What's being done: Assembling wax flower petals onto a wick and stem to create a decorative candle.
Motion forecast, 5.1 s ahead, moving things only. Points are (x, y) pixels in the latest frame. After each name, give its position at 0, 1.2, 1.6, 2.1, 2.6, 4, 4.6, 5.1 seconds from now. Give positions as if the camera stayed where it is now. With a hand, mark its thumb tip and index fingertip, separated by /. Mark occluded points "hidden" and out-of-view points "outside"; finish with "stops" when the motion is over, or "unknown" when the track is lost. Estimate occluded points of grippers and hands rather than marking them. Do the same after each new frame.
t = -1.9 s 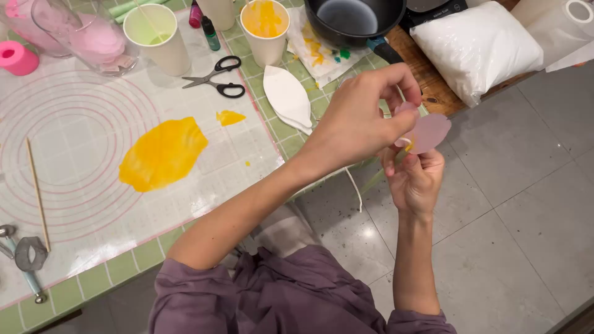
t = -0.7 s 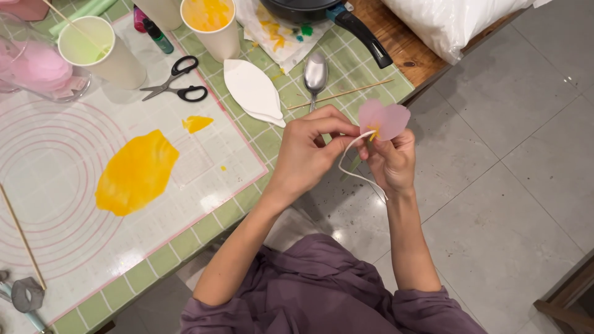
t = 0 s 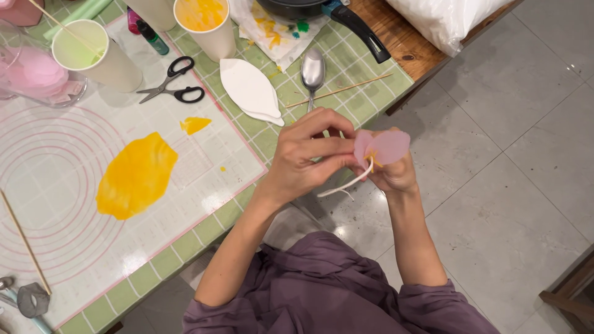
pink wax flower with green stem and wick: (380, 150) (357, 162) (361, 158) (354, 147) (335, 143) (398, 143) (398, 136) (396, 136)
left hand: (356, 162)/(359, 147) (334, 170)/(340, 158) (333, 170)/(339, 158) (310, 139)/(321, 117) (336, 133)/(335, 119) (367, 160)/(374, 150) (376, 156)/(368, 139) (370, 157)/(369, 145)
right hand: (379, 160)/(371, 158) (358, 171)/(350, 162) (364, 161)/(350, 161) (352, 156)/(350, 152) (348, 141)/(343, 146) (397, 146)/(388, 140) (400, 145)/(393, 128) (396, 146)/(392, 131)

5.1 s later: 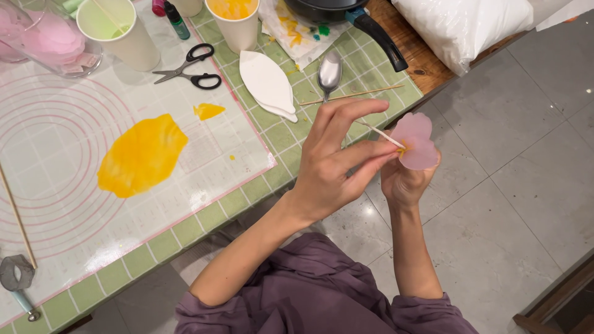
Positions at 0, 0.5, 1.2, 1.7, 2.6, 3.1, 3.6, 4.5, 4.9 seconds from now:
pink wax flower with green stem and wick: (413, 144) (409, 142) (410, 141) (409, 135) (407, 140) (414, 149) (427, 154) (434, 151) (419, 133)
left hand: (390, 159)/(393, 147) (387, 157)/(390, 146) (390, 155)/(393, 144) (385, 153)/(389, 137) (384, 155)/(383, 143) (394, 163)/(394, 153) (400, 168)/(406, 157) (413, 168)/(417, 156) (405, 149)/(409, 135)
right hand: (407, 154)/(404, 140) (403, 151)/(399, 138) (406, 151)/(401, 137) (402, 143)/(402, 134) (398, 150)/(395, 138) (404, 155)/(401, 145) (409, 158)/(404, 151) (415, 161)/(412, 149) (404, 151)/(390, 148)

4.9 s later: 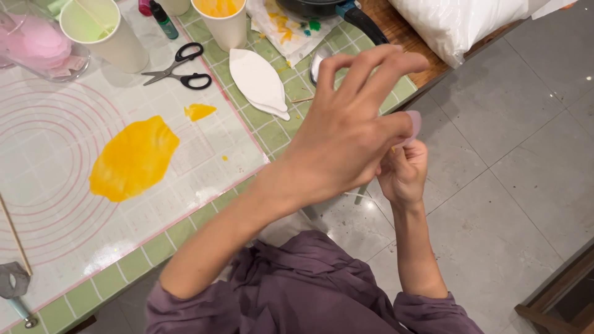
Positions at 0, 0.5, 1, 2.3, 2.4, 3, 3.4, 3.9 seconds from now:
pink wax flower with green stem and wick: (411, 127) (370, 184) (388, 132) (404, 138) (405, 147) (406, 147) (396, 158) (398, 158)
left hand: (397, 144)/(400, 130) (377, 139)/(372, 131) (366, 144)/(376, 126) (365, 163)/(364, 147) (374, 169)/(374, 150) (376, 174)/(384, 160) (369, 137)/(376, 112) (385, 138)/(395, 131)
right hand: (398, 146)/(384, 143) (375, 147)/(373, 148) (386, 142)/(374, 128) (396, 158)/(388, 143) (394, 163)/(389, 148) (393, 160)/(388, 149) (387, 166)/(378, 156) (387, 165)/(383, 151)

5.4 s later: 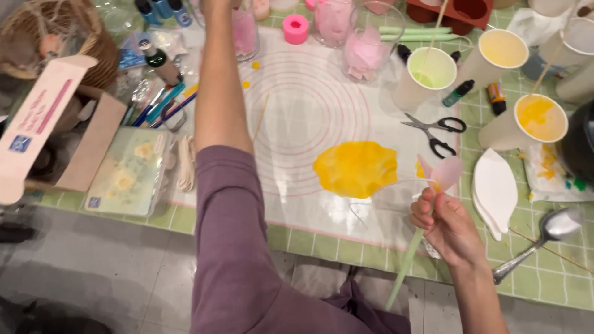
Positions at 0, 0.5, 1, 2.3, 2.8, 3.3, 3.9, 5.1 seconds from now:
pink wax flower with green stem and wick: (439, 176) (477, 181) (561, 273) outside outside outside (591, 298) outside
single pink wax petal: hidden outside (456, 2) outside outside (492, 238) hidden (467, 252)
right hand: (444, 195)/(425, 200) (483, 203)/(456, 197) (552, 296)/(524, 282) outside outside outside (566, 314)/(559, 282) (527, 263)/(523, 255)

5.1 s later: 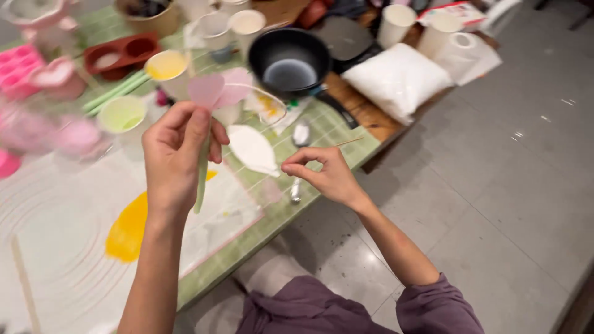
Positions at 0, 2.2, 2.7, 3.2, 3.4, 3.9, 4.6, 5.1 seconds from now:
pink wax flower with green stem and wick: (213, 93) (284, 70) (224, 106) (167, 154) (166, 169) (170, 174) (170, 173) (164, 176)
orange-handled scissors: hidden hidden hidden (227, 262) (224, 239) (226, 224) (228, 214) (227, 208)
left hand: (201, 112)/(215, 116) (248, 84)/(269, 57) (190, 120)/(205, 100) (120, 178)/(141, 150) (117, 199)/(138, 168) (120, 202)/(145, 173) (122, 208)/(143, 172) (116, 212)/(136, 176)
right hand: (286, 170)/(283, 167) (452, 89)/(448, 82) (370, 175)/(351, 173) (265, 230)/(202, 263) (260, 217)/(197, 240) (252, 196)/(201, 227) (245, 197)/(204, 218) (240, 191)/(204, 214)

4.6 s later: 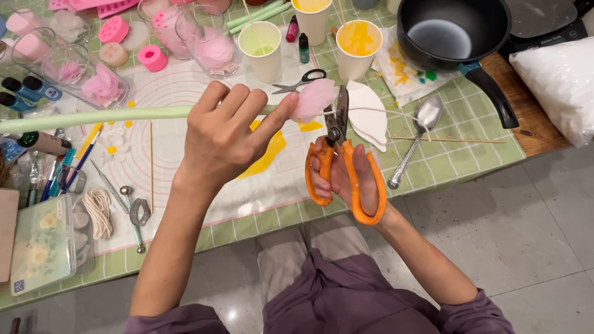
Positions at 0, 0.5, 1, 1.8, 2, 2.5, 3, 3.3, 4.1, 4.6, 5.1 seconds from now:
pink wax flower with green stem and wick: (313, 100) (307, 101) (299, 100) (296, 101) (292, 93) (258, 63) (341, 81) (296, 84) (310, 98) (430, 124) (510, 159)
orange-handled scissors: (341, 156) (341, 150) (336, 148) (334, 149) (335, 142) (300, 118) (311, 113) (318, 109) (335, 113) (477, 149) (507, 124)
left hand: (264, 117)/(295, 91) (259, 119)/(287, 92) (250, 119)/(278, 94) (252, 115)/(278, 94) (254, 105)/(273, 89) (248, 98)/(246, 85) (331, 127)/(338, 120) (299, 128)/(303, 115) (312, 136)/(311, 129) (418, 156)/(418, 151) (496, 183)/(491, 168)
right hand: (367, 146)/(315, 153) (364, 138)/(316, 149) (365, 136)/(313, 147) (362, 128)/(315, 154) (361, 122)/(316, 146) (296, 132)/(305, 100) (308, 110)/(312, 117) (306, 115)/(306, 109) (320, 98)/(326, 93) (470, 155)/(492, 140) (499, 156)/(508, 138)

